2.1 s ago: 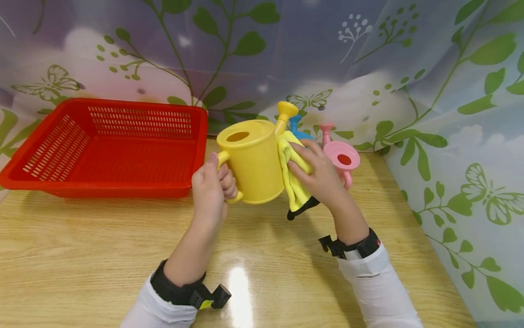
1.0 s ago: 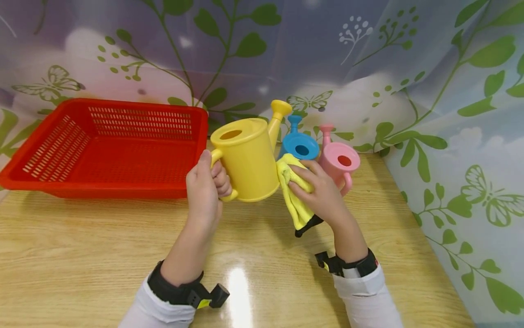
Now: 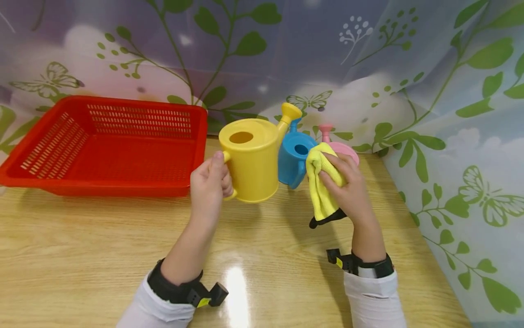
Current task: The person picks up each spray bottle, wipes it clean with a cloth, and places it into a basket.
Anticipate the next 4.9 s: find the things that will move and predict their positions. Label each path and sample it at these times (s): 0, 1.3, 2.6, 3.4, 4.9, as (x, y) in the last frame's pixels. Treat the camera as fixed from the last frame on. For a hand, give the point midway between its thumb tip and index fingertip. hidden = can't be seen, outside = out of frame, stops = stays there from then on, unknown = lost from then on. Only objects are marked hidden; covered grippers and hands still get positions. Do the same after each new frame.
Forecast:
yellow watering can: (252, 162) (261, 167) (253, 177) (254, 176) (240, 171)
yellow cloth with black trim: (322, 182) (333, 173) (331, 174) (323, 177) (270, 170)
left hand: (223, 167) (247, 183) (256, 203) (257, 205) (259, 199)
right hand: (319, 166) (335, 159) (331, 161) (320, 164) (269, 179)

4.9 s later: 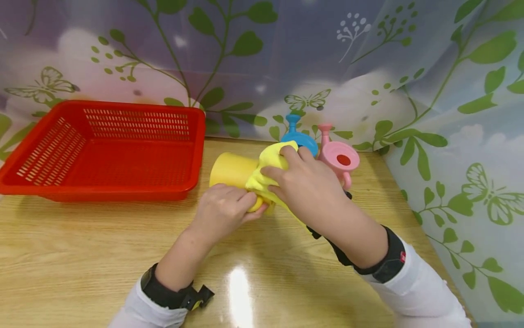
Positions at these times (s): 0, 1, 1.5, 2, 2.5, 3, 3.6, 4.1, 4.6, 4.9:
yellow watering can: (237, 173) (224, 173) (260, 213) (261, 214) (263, 216) (259, 206) (237, 182) (236, 178) (236, 179) (240, 183)
yellow cloth with black trim: (269, 171) (244, 171) (231, 169) (228, 170) (238, 177) (252, 180) (268, 179) (276, 178) (271, 177) (263, 177)
right hand: (267, 181) (245, 176) (234, 171) (229, 169) (234, 170) (243, 171) (256, 169) (266, 168) (260, 169) (253, 166)

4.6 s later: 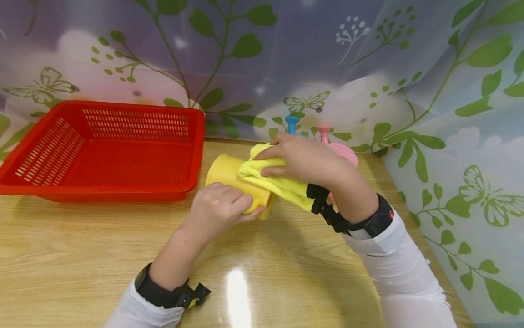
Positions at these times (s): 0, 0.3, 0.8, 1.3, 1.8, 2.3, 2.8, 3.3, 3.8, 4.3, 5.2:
yellow watering can: (236, 180) (240, 184) (244, 190) (250, 194) (248, 193) (246, 189) (245, 187) (242, 189) (239, 188) (238, 187) (240, 192)
yellow cloth with black trim: (270, 179) (263, 178) (245, 174) (236, 169) (239, 170) (251, 172) (268, 175) (274, 177) (280, 179) (273, 176) (247, 167)
left hand: (251, 205) (252, 207) (254, 208) (257, 212) (255, 211) (254, 209) (253, 209) (247, 210) (241, 210) (242, 211) (244, 214)
right hand: (260, 170) (252, 168) (236, 163) (225, 160) (228, 159) (240, 161) (255, 164) (260, 165) (267, 166) (260, 164) (236, 155)

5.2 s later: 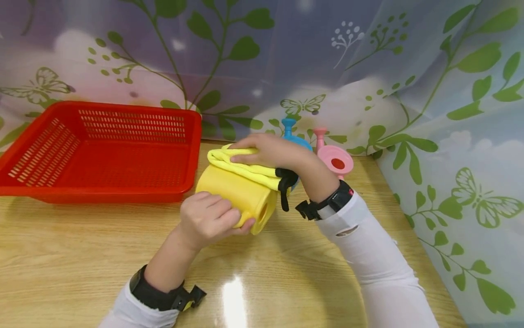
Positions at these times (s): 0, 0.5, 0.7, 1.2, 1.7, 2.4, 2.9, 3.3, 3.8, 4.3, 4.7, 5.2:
yellow cloth with black trim: (244, 169) (234, 163) (234, 163) (247, 168) (267, 173) (286, 181) (276, 176) (262, 171) (247, 165) (240, 163) (245, 165) (262, 172)
right hand: (232, 157) (225, 153) (225, 153) (236, 157) (253, 162) (271, 169) (262, 165) (248, 160) (235, 155) (230, 151) (234, 156) (249, 164)

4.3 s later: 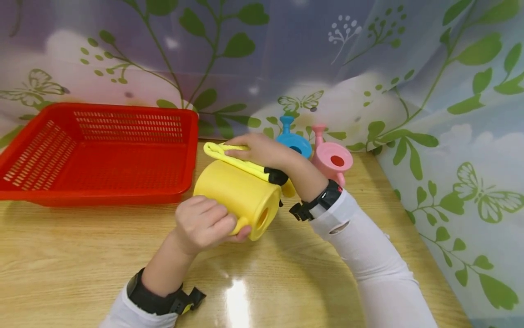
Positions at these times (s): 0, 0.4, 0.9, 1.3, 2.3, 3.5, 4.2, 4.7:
yellow cloth with black trim: (237, 162) (243, 164) (260, 171) (270, 175) (270, 173) (245, 163) (251, 162) (274, 174)
left hand: (237, 221) (235, 219) (231, 218) (230, 217) (228, 218) stops
right hand: (227, 151) (231, 155) (246, 163) (257, 166) (255, 163) (236, 158) (250, 165) (264, 168)

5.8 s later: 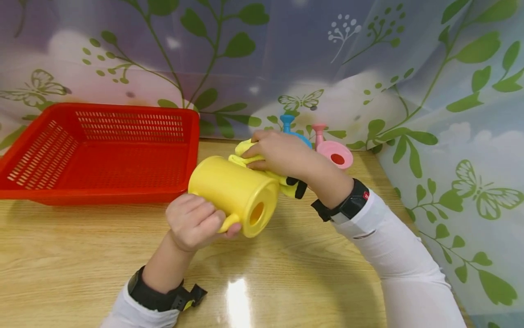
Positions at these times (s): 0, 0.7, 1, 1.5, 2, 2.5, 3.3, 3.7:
yellow watering can: (233, 192) (227, 189) (225, 188) (220, 184) (204, 177) (192, 172) (169, 158) (121, 147)
yellow cloth with black trim: (249, 159) (279, 174) (282, 172) (292, 162) (303, 163) (312, 180) (319, 192) (322, 192)
left hand: (228, 218) (224, 214) (223, 213) (216, 209) (201, 200) (187, 193) (137, 161) (83, 156)
right hand: (247, 166) (265, 168) (270, 166) (283, 151) (293, 147) (306, 162) (312, 172) (315, 173)

